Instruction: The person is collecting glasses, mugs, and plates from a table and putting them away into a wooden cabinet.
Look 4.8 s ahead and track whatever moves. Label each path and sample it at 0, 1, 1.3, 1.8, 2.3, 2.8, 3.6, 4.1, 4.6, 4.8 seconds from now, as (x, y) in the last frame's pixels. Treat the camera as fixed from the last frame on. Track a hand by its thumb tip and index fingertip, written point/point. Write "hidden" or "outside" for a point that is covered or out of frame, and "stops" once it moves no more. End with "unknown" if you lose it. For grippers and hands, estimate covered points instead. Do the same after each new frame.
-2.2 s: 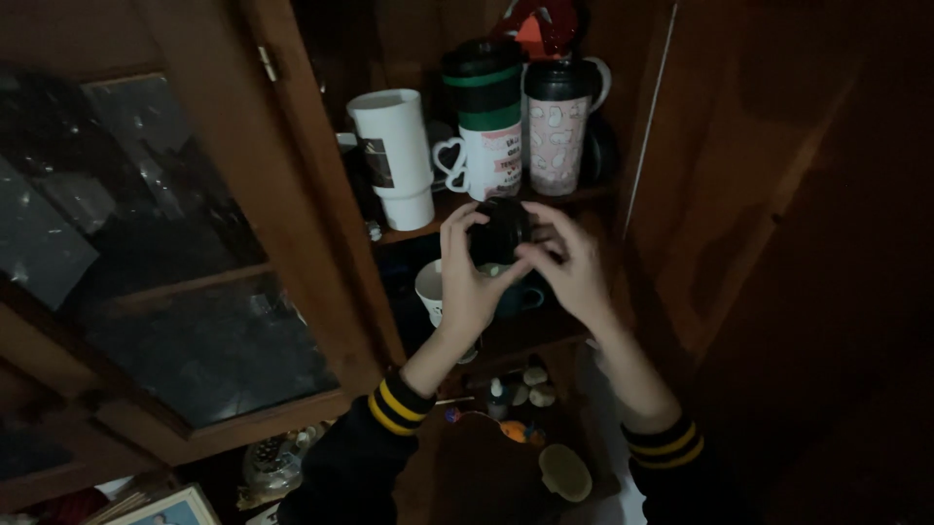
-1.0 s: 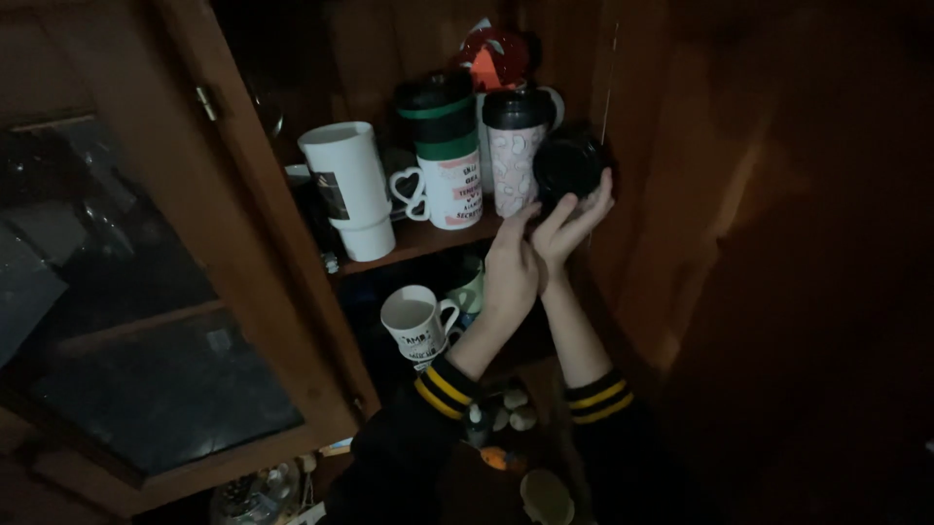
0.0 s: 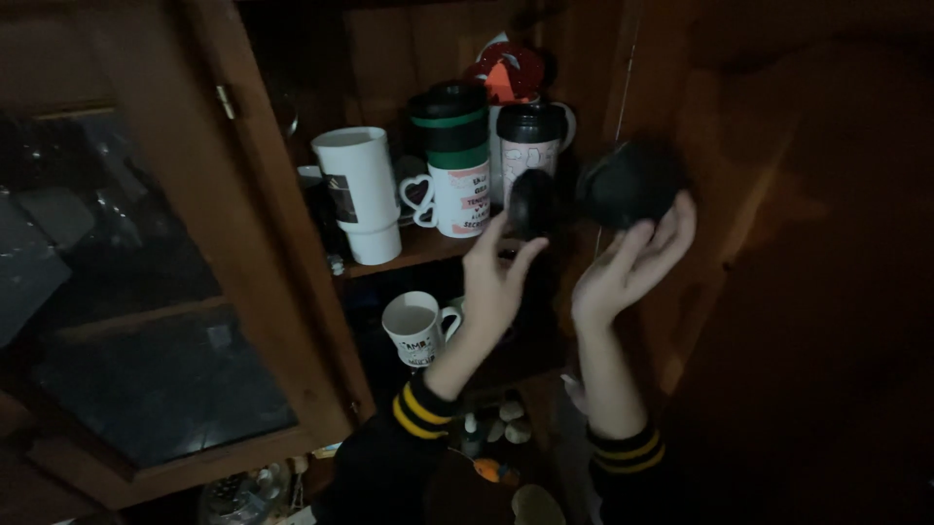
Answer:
black travel mug lid: (630, 182) (512, 90) (517, 89) (519, 110) (500, 113) stops
black travel mug lid: (531, 204) (396, 247) (403, 249) (412, 252) (416, 256) (410, 251) (345, 121) (331, 138) stops
left hand: (541, 243)/(519, 207) (402, 280)/(387, 244) (411, 283)/(397, 248) (419, 285)/(408, 252) (424, 291)/(411, 260) (417, 284)/(403, 253) (374, 227)/(348, 185) (381, 272)/(370, 218) (385, 275)/(373, 225) (382, 287)/(370, 240)
right hand: (650, 227)/(682, 198) (506, 116)/(533, 64) (509, 112)/(552, 53) (515, 116)/(569, 77) (500, 138)/(542, 79) (504, 149)/(563, 81) (380, 152)/(371, 112) (351, 139)/(326, 122) (353, 147)/(325, 114) (372, 153)/(351, 126)

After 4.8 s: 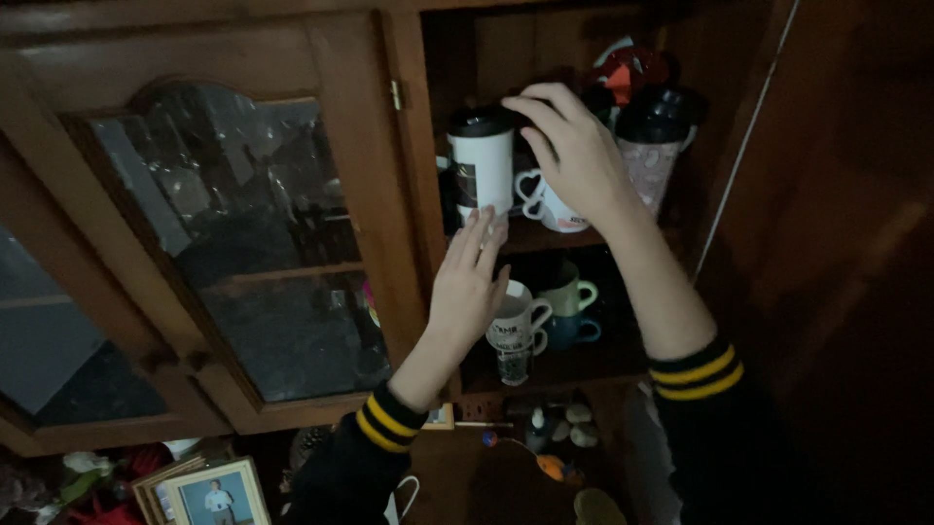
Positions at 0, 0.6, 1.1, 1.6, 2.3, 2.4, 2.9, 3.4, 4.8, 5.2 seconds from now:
tall solid wooden cabinet door: (839, 262) (861, 382) (849, 447) (570, 302) (572, 282) (574, 292) (557, 359) (557, 359) hidden hidden
left hand: (504, 271)/(501, 223) (500, 458)/(506, 449) outside (491, 450)/(468, 406) (470, 391)/(442, 349) (470, 390)/(445, 349) outside outside outside outside
right hand: (522, 137)/(507, 108) outside outside (485, 404)/(494, 383) (454, 338)/(455, 325) (454, 334)/(455, 320) (471, 520)/(478, 518) outside outside outside

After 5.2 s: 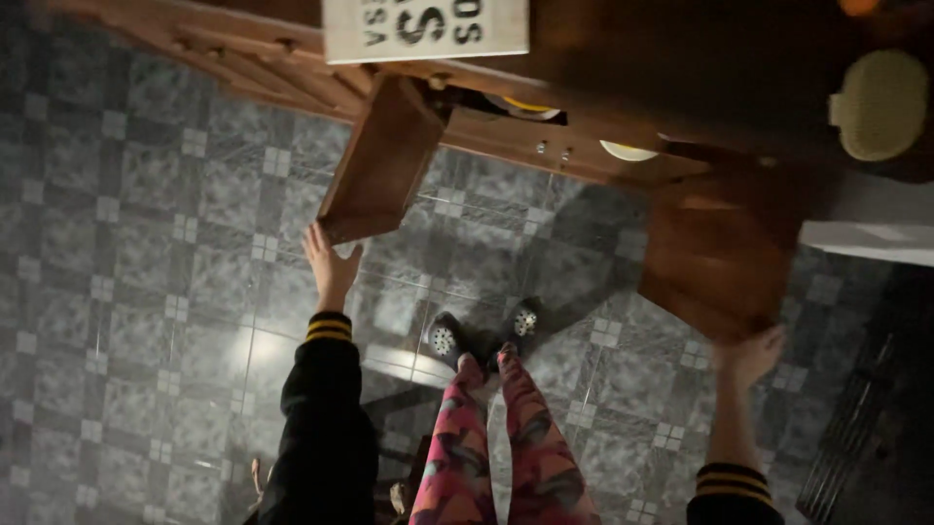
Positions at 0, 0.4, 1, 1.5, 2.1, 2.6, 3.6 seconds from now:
small wooden cabinet door: (382, 160) (360, 170) (360, 170) hidden hidden hidden hidden
small wooden cabinet door: (722, 251) (694, 287) hidden hidden hidden hidden hidden
left hand: (360, 245)/(311, 218) (297, 247)/(263, 236) outside outside outside outside outside
right hand: (714, 321)/(784, 319) (568, 294)/(575, 278) outside outside outside outside outside

